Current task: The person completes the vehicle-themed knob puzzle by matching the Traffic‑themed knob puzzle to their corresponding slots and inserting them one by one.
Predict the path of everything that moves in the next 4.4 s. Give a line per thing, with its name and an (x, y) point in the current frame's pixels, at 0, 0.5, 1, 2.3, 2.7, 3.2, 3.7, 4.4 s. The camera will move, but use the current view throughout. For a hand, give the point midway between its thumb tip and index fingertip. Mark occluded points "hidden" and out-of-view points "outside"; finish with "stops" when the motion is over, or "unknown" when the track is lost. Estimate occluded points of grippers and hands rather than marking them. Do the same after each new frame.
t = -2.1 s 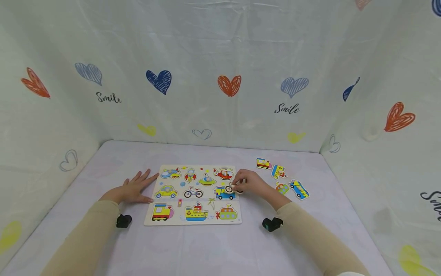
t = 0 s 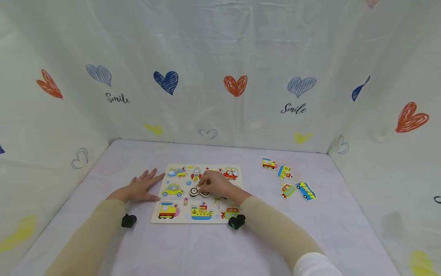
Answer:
right hand: (194, 192) (194, 191) (193, 192) (193, 193) (193, 194) (199, 187) (213, 189) (241, 193)

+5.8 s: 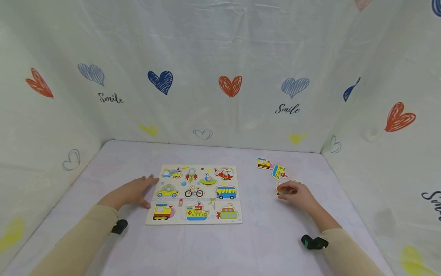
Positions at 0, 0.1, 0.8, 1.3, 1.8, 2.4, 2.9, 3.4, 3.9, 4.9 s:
blue and yellow bus puzzle piece: hidden hidden (299, 188) (299, 188) (299, 189) (299, 189) (299, 189) (299, 189) (299, 190) (285, 186)
right hand: (277, 193) (279, 194) (291, 194) (295, 194) (297, 193) (297, 194) (297, 192) (299, 192) (299, 192) (283, 186)

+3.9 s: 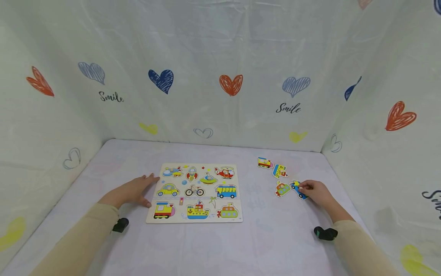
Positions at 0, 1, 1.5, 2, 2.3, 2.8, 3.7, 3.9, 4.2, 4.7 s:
blue and yellow bus puzzle piece: (300, 189) (285, 185) (271, 186) (256, 189) (248, 188) (236, 190) (228, 192) stops
right hand: (299, 191) (283, 185) (269, 186) (254, 190) (245, 190) (233, 191) (224, 194) stops

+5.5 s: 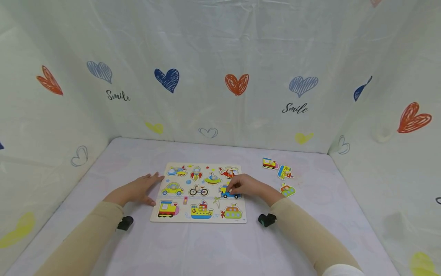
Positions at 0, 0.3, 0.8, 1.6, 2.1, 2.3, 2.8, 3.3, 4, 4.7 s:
right hand: (226, 194) (226, 194) (226, 195) (235, 196) (251, 185) (255, 180) (263, 170) (266, 166) stops

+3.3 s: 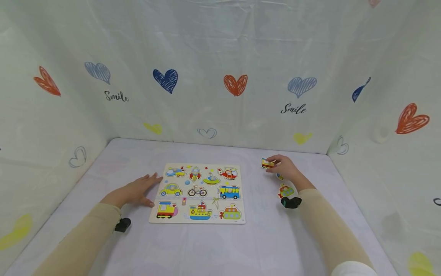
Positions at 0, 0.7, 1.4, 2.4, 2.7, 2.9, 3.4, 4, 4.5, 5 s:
red and yellow train puzzle piece: (268, 163) (268, 163) (268, 164) (268, 164) (268, 164) (267, 164) (267, 166) (259, 168) (247, 174) (233, 181)
right hand: (265, 167) (266, 166) (266, 167) (268, 165) (268, 165) (267, 165) (267, 168) (258, 170) (245, 175) (231, 183)

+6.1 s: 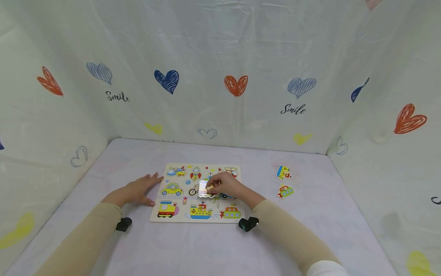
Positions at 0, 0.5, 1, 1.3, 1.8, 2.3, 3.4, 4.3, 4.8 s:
red and yellow train puzzle piece: (207, 189) (195, 198) (184, 203) (181, 204) (175, 205) (173, 205) (169, 208) stops
right hand: (204, 193) (191, 201) (181, 206) (177, 207) (170, 208) (169, 207) (164, 210) stops

